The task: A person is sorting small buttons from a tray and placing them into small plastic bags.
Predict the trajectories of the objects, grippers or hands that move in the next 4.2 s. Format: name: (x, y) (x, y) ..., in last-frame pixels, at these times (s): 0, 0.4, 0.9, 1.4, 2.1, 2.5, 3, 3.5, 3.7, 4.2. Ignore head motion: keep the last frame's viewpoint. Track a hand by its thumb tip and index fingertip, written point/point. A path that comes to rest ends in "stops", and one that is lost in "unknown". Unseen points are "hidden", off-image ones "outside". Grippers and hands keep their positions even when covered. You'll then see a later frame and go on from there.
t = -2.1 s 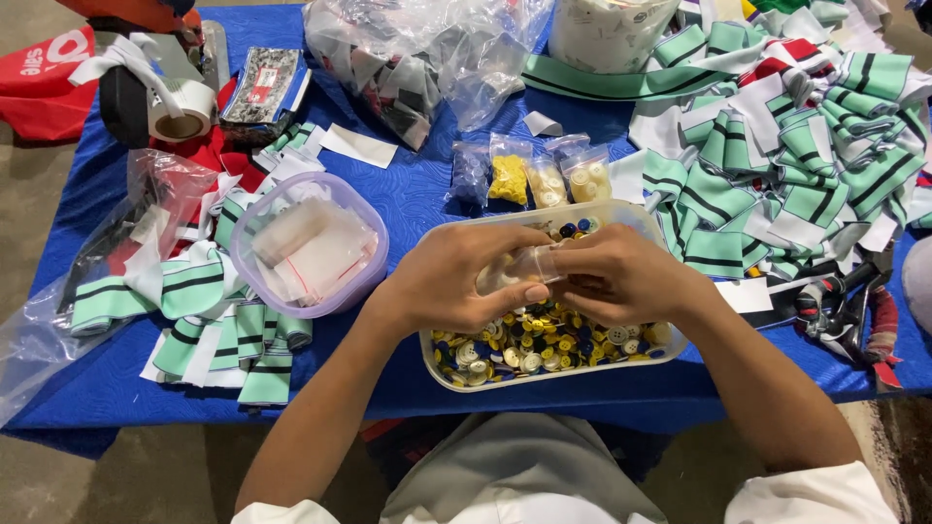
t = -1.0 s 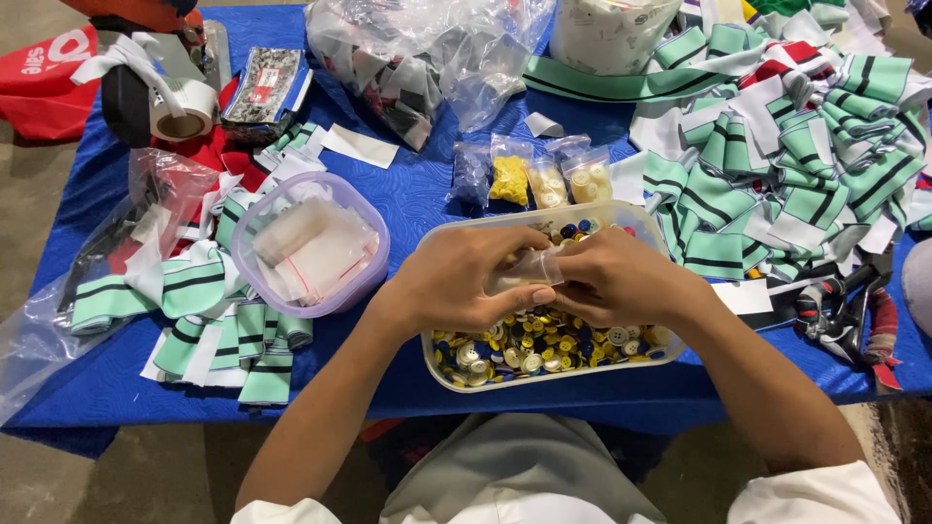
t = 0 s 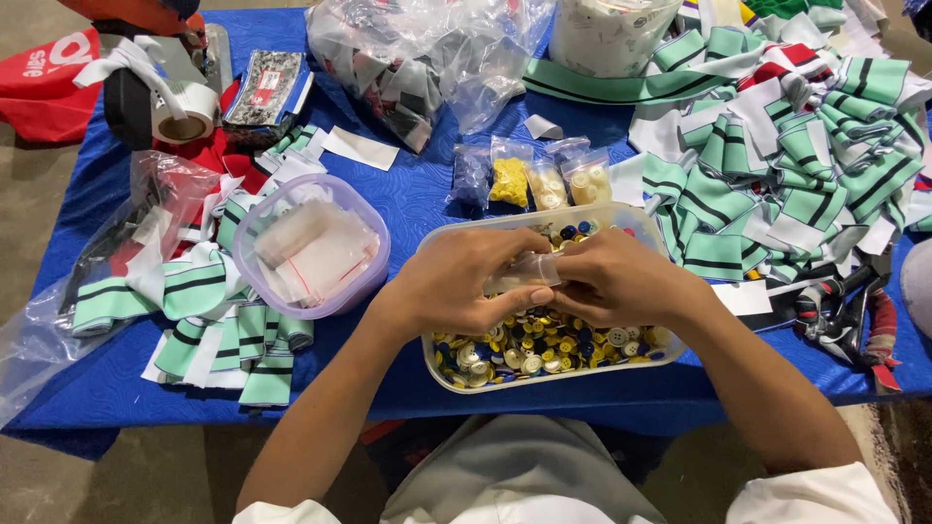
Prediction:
small clear zip bag: (523, 272) (523, 268) (521, 269) (519, 269) (512, 261) (511, 254) stops
left hand: (548, 296)/(557, 252) (548, 288)/(557, 239) (549, 287)/(562, 245) (549, 287)/(557, 248) (539, 282)/(554, 236) (537, 271)/(550, 229) (542, 276)/(550, 220) (541, 271)/(550, 214) (540, 269)/(545, 215) (539, 269)/(542, 215)
right hand: (544, 298)/(558, 299) (546, 292)/(548, 296) (547, 296)/(541, 296) (548, 291)/(548, 295) (579, 278)/(560, 229) (551, 274)/(534, 270) (549, 307)/(521, 294) (551, 275)/(530, 263) (556, 255)/(531, 254) (557, 265)/(541, 260)

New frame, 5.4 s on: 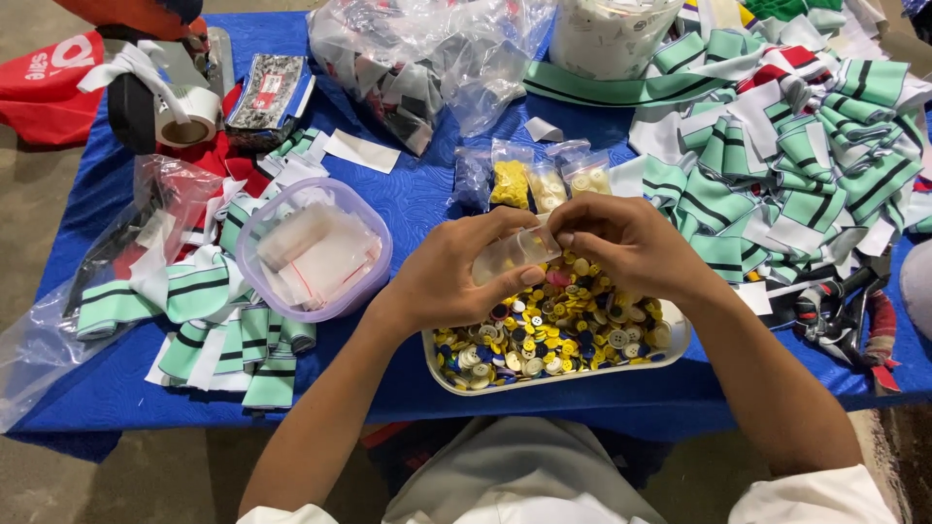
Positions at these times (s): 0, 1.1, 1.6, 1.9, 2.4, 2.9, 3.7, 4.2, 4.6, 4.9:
right hand: (568, 237)/(548, 230) (562, 252)/(544, 237) (570, 233)/(556, 223) (563, 251)/(550, 240) (554, 254)/(546, 247) (562, 233)/(546, 222) (558, 272)/(525, 260) (555, 261)/(533, 250) stops

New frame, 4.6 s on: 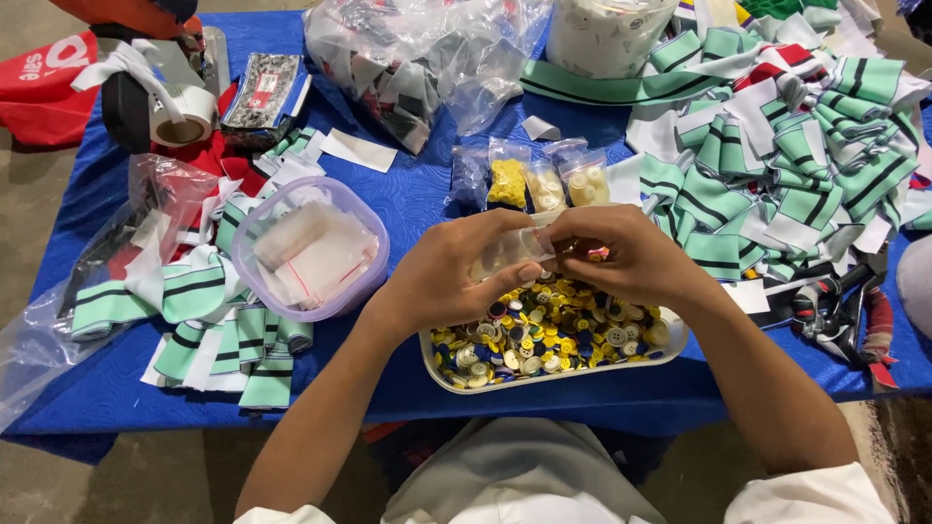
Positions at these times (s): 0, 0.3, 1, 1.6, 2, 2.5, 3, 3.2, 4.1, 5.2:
right hand: (559, 261)/(537, 246) (557, 263)/(532, 251) (556, 257)/(539, 250) (575, 233)/(557, 217) (549, 247)/(529, 234) (545, 253)/(537, 243) (549, 246)/(541, 240) (569, 215)/(553, 209) (526, 310)/(503, 293) (541, 272)/(535, 262)

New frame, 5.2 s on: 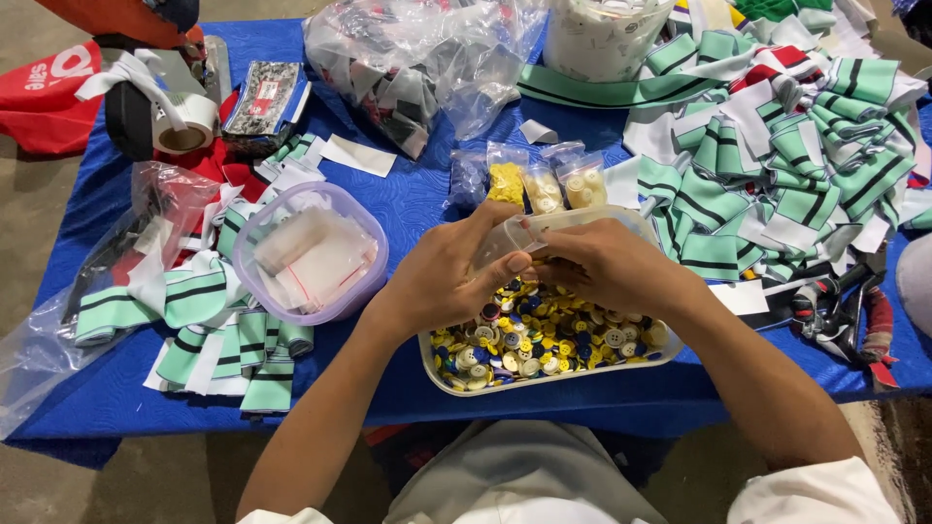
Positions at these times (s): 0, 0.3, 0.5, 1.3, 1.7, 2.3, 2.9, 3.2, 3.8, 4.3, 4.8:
small yellow button: hidden hidden hidden (545, 223) (539, 235) hidden hidden hidden hidden (544, 244) hidden
left hand: (524, 261)/(527, 220) (526, 261)/(527, 221) (527, 261)/(528, 222) (524, 258)/(527, 219) (524, 260)/(527, 221) (524, 259)/(528, 220) (527, 259)/(530, 223) (525, 260)/(528, 224) (528, 265)/(527, 227) (541, 279)/(536, 238) (534, 274)/(533, 237)
right hand: (540, 273)/(534, 264) (538, 279)/(527, 268) (548, 267)/(533, 257) (552, 217)/(528, 240) (549, 269)/(525, 256) (544, 265)/(525, 266) (548, 254)/(520, 248) (542, 261)/(526, 259) (557, 239)/(539, 226) (557, 246)/(543, 231) (558, 228)/(542, 220)

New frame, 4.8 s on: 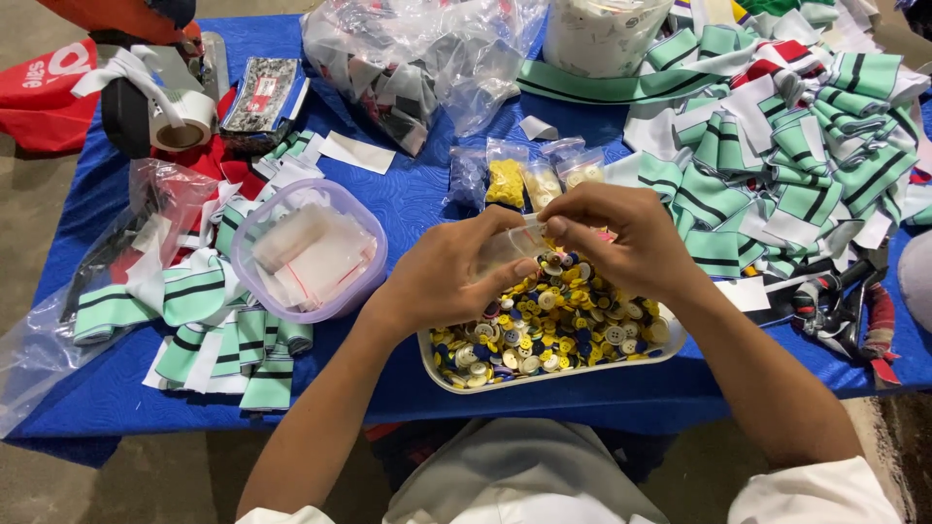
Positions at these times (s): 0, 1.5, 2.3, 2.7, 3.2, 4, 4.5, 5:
small clear zip bag: (511, 247) (508, 242) (508, 242) (508, 242) (508, 244) (509, 257) (509, 251) (496, 231)
left hand: (533, 270)/(532, 233) (529, 263)/(526, 231) (528, 261)/(523, 231) (527, 260)/(525, 230) (530, 260)/(528, 230) (539, 276)/(533, 239) (532, 271)/(524, 235) (515, 246)/(517, 216)
right hand: (558, 224)/(542, 215) (543, 253)/(509, 248) (551, 243)/(513, 236) (554, 225)/(518, 221) (556, 234)/(523, 233) (541, 234)/(527, 224) (545, 233)/(529, 224) (533, 268)/(521, 270)

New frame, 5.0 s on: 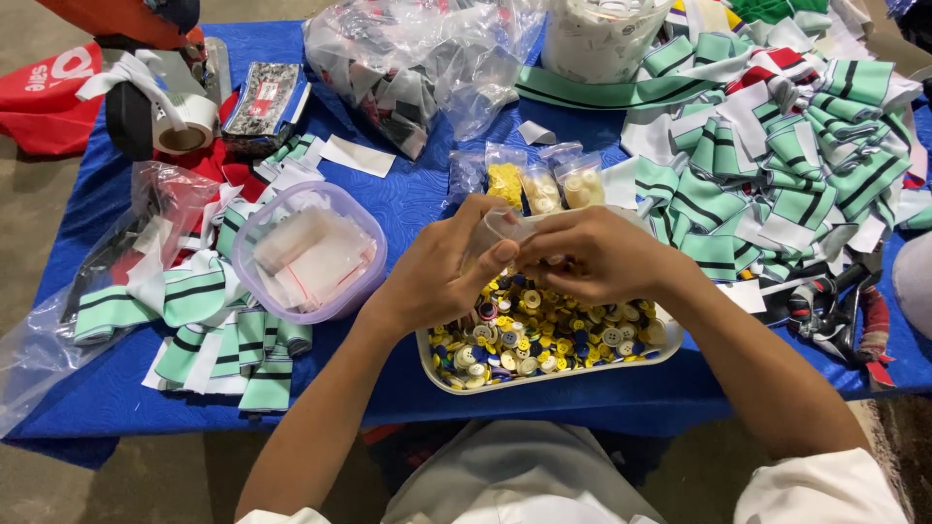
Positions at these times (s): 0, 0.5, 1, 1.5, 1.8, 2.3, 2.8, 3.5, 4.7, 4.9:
small clear zip bag: (497, 233) (500, 232) (502, 233) (503, 233) (504, 234) (504, 237) (507, 243) stops
left hand: (515, 248)/(517, 218) (517, 252)/(516, 224) (517, 249)/(517, 223) (519, 252)/(517, 223) (519, 252)/(518, 225) (522, 254)/(521, 227) (528, 261)/(521, 236) (530, 264)/(520, 237) (531, 271)/(521, 232) (532, 272)/(522, 234)
right hand: (533, 270)/(521, 272) (527, 276)/(500, 271) (548, 256)/(508, 246) (545, 259)/(518, 248) (544, 258)/(520, 248) (543, 250)/(522, 243) (552, 227)/(536, 214) (547, 224)/(527, 218) (545, 234)/(513, 236) (552, 252)/(521, 244)

